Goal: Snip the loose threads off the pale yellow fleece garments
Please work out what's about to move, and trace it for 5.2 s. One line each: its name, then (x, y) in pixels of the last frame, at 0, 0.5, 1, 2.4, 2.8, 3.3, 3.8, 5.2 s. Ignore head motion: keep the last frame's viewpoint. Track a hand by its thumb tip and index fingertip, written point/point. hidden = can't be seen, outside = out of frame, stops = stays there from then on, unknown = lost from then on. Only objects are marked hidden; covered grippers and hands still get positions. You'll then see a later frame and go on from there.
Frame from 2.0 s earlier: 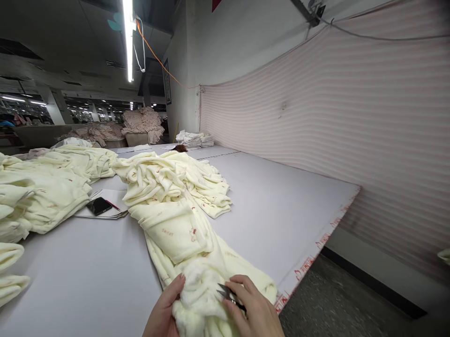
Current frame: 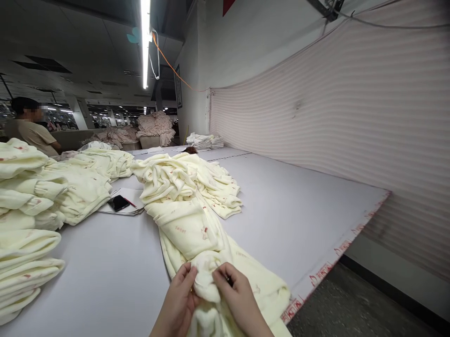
black thread snips: (228, 279) hidden hidden (264, 287) (234, 289) (248, 295) (302, 304) (240, 280)
pale yellow fleece garment: (207, 264) (208, 275) (207, 278) (218, 268) (217, 262) (218, 263) (223, 268) (195, 267)
left hand: (199, 264)/(200, 266) outside/(185, 333) (166, 320)/(170, 332) (204, 253)/(205, 262) (215, 268)/(209, 279) (209, 260)/(216, 259) (203, 255)/(196, 249) (212, 287)/(219, 283)

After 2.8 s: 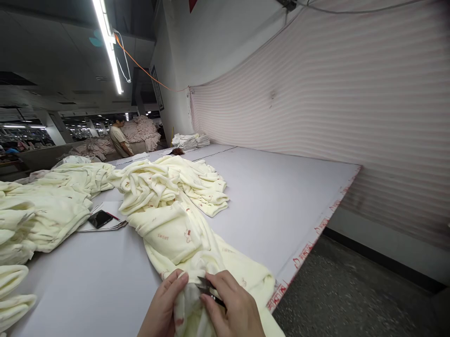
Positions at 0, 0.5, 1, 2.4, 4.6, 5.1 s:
black thread snips: (211, 291) (228, 294) (280, 291) (219, 280) hidden outside
pale yellow fleece garment: (193, 267) (196, 267) (202, 271) (173, 276) hidden (166, 296)
left hand: (189, 274)/(185, 287) (183, 267)/(195, 263) (178, 262)/(174, 256) (189, 294)/(196, 289) unknown
right hand: (208, 295)/(202, 281) (215, 292)/(217, 287) (267, 283)/(265, 278) (213, 283)/(212, 279) unknown

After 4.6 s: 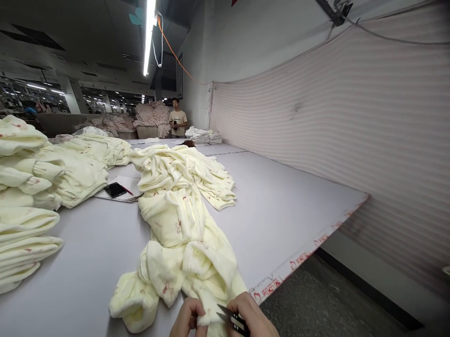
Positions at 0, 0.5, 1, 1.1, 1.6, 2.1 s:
black thread snips: hidden (221, 316) (223, 286) (222, 286) (223, 294) (221, 303)

